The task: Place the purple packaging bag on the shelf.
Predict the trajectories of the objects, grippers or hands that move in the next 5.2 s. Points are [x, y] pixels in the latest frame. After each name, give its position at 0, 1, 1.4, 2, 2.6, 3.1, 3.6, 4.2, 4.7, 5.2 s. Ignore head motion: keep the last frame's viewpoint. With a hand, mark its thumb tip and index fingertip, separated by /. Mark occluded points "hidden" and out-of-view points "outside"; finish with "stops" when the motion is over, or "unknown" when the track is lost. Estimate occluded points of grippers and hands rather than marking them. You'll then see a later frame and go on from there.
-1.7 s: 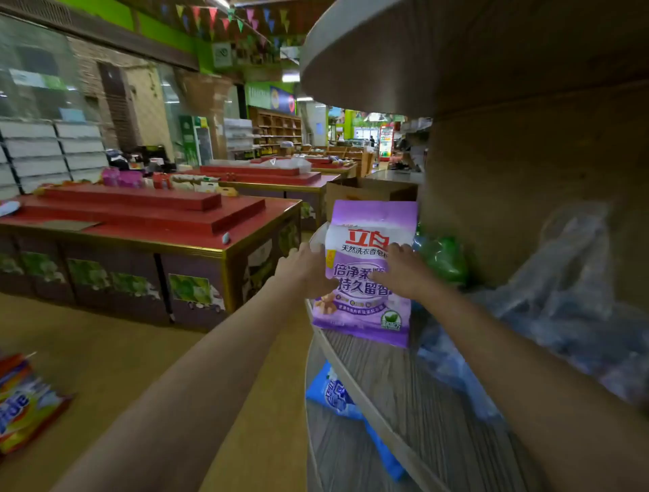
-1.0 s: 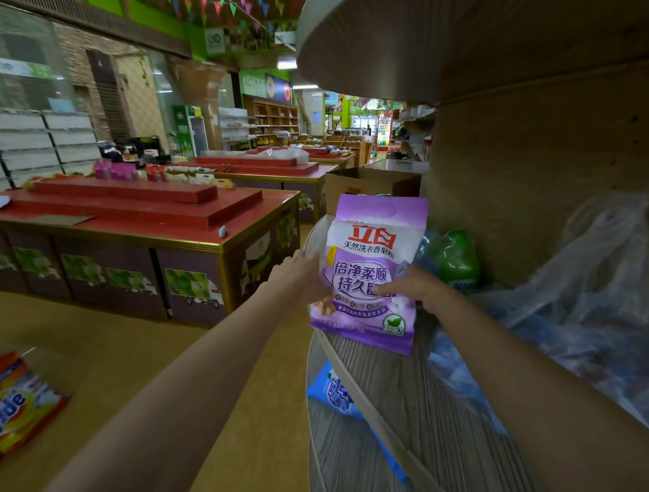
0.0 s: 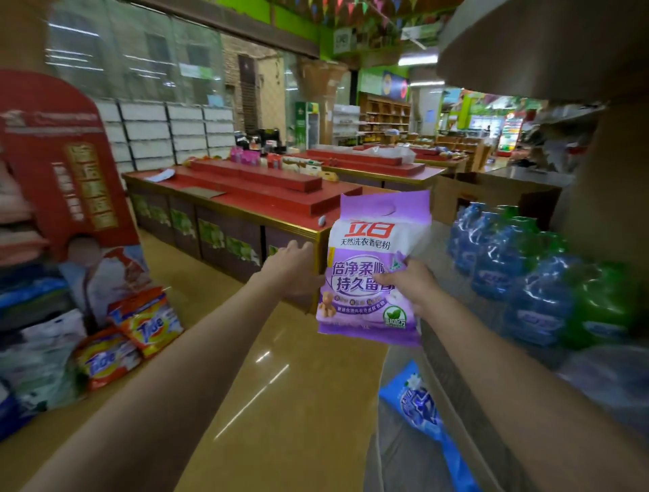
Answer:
purple detergent bag: [372, 268] outside outside outside outside outside outside outside outside outside
left hand: [327, 276]/[309, 255] outside outside outside outside outside outside outside outside outside
right hand: [369, 279]/[386, 260] outside outside outside outside outside outside outside outside outside

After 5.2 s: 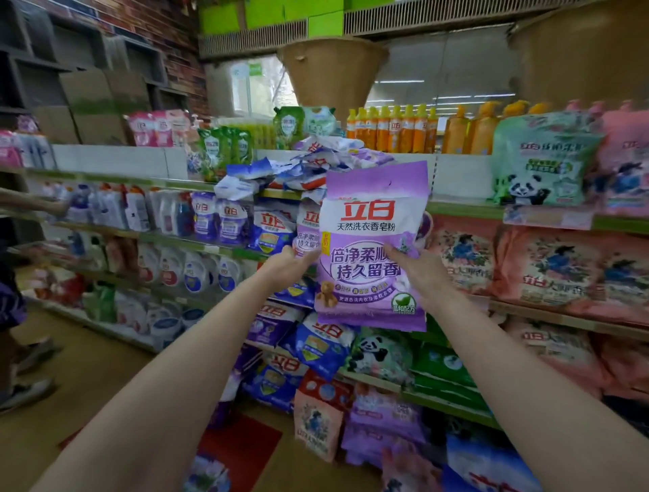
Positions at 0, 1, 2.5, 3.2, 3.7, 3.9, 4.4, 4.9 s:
purple detergent bag: [372, 246] [323, 190] [371, 131] [474, 145] [480, 154] [482, 161] [470, 179] [471, 175]
left hand: [324, 248]/[296, 258] [302, 181]/[295, 194] [325, 129]/[322, 139] [426, 159]/[424, 159] [452, 168]/[449, 166] [453, 174]/[451, 170] [451, 180]/[444, 183] [444, 185]/[445, 186]
right hand: [383, 247]/[383, 245] [360, 171]/[345, 188] [343, 135]/[346, 137] [453, 146]/[453, 147] [472, 165]/[481, 161] [479, 171]/[482, 168] [476, 177]/[482, 180] [476, 180]/[486, 179]

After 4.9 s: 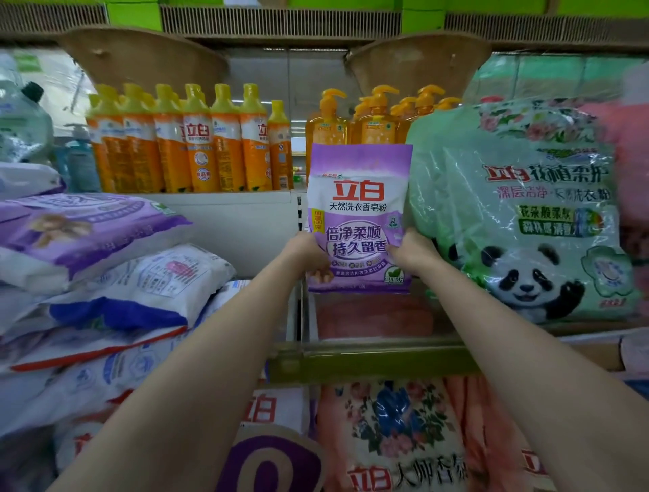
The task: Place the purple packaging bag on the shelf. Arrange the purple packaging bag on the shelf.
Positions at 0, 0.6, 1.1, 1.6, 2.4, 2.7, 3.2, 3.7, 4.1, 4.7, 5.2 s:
purple detergent bag: [26, 180] [26, 180] [26, 180] [26, 180] outside outside [42, 62] [51, 97] [122, 168] [219, 168] [352, 146]
left hand: [326, 265]/[328, 269] [265, 214]/[262, 211] outside outside outside outside outside outside outside [46, 139]/[42, 159] [314, 163]/[283, 162]
right hand: [387, 246]/[402, 239] [310, 241]/[331, 221] [56, 204]/[95, 165] outside outside outside outside/[9, 97] outside [22, 114]/[18, 166] [182, 139]/[183, 180] [387, 174]/[389, 168]

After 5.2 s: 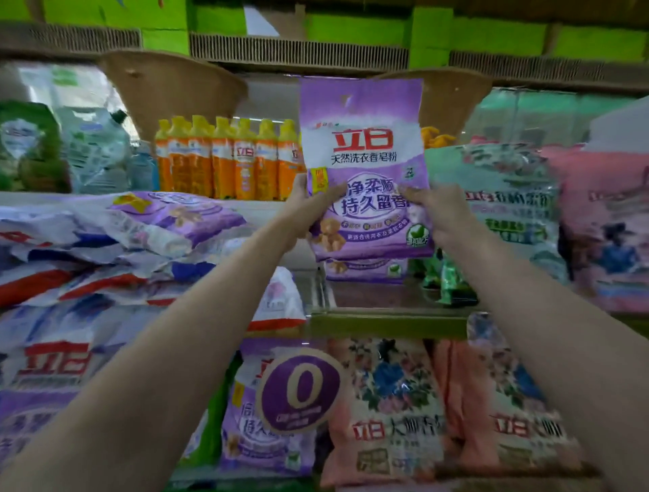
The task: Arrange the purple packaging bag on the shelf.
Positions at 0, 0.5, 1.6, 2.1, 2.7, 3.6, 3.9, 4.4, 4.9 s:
purple detergent bag: [366, 170] [377, 216] [375, 225] stops
purple detergent bag: [167, 220] [167, 220] [167, 220] [167, 220] [168, 217] [95, 159] [98, 141] [92, 147] [117, 160]
left hand: [345, 182]/[324, 180] [357, 263]/[350, 241] [314, 228]/[302, 216] [144, 197]/[128, 184] [87, 218]/[67, 224] [127, 155]/[125, 179] [74, 151]/[51, 158] [22, 136]/[24, 164] [47, 135]/[39, 177]
right hand: [392, 192]/[393, 188] [398, 237]/[394, 238] [384, 235]/[400, 213] [218, 217]/[238, 190] [123, 244]/[168, 194] [141, 208]/[101, 177] [151, 176]/[131, 163] [141, 142]/[135, 162] [171, 159]/[174, 170]

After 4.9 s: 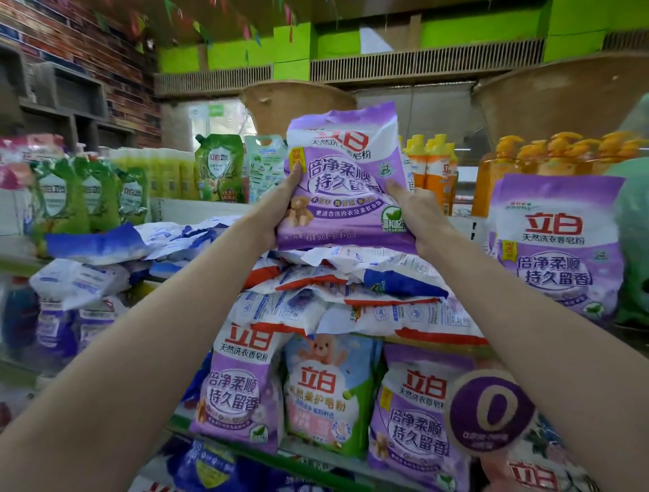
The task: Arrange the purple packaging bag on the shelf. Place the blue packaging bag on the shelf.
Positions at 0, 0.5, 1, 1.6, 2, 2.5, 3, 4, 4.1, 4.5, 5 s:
purple detergent bag: [345, 183] [422, 186] [548, 199] [564, 244] [562, 251] [575, 254] [583, 253] stops
blue and white detergent bag: [387, 273] [387, 273] [387, 273] [387, 273] [387, 273] [387, 273] [387, 273] [402, 198] [413, 190] [439, 185] [418, 186]
left hand: [302, 165]/[301, 197] [392, 171]/[389, 192] [533, 230]/[517, 242] [560, 275]/[543, 259] [558, 295]/[513, 275] [510, 241]/[496, 237] [336, 220]/[330, 220] [353, 219]/[344, 238] [364, 210]/[354, 235] [388, 208]/[397, 222] [386, 202]/[378, 214]
right hand: [379, 180]/[376, 189] [460, 182]/[456, 202] [606, 203]/[601, 214] [618, 260]/[637, 282] [613, 279]/[631, 291] [591, 244]/[590, 224] [385, 247]/[385, 232] [436, 189]/[429, 190] [451, 187]/[444, 187] [487, 189]/[475, 194] [448, 179]/[434, 197]

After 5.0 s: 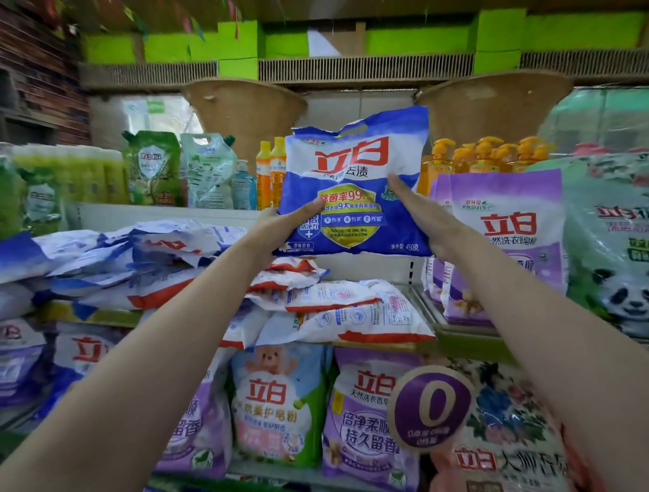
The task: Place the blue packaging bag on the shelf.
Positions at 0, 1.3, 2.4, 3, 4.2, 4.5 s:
blue and white detergent bag: [355, 186] [374, 241] stops
blue and white detergent bag: [182, 241] [182, 241] [182, 241] [196, 242] [319, 181] [345, 189]
left hand: [323, 203]/[317, 216] [347, 261]/[344, 257] [254, 205]/[245, 210] [159, 209]/[157, 222] [293, 190]/[286, 201] [318, 193]/[305, 202]
right hand: [383, 179]/[372, 197] [405, 259]/[409, 256] [297, 235]/[303, 216] [222, 253]/[225, 229] [365, 169]/[354, 193] [382, 188]/[370, 207]

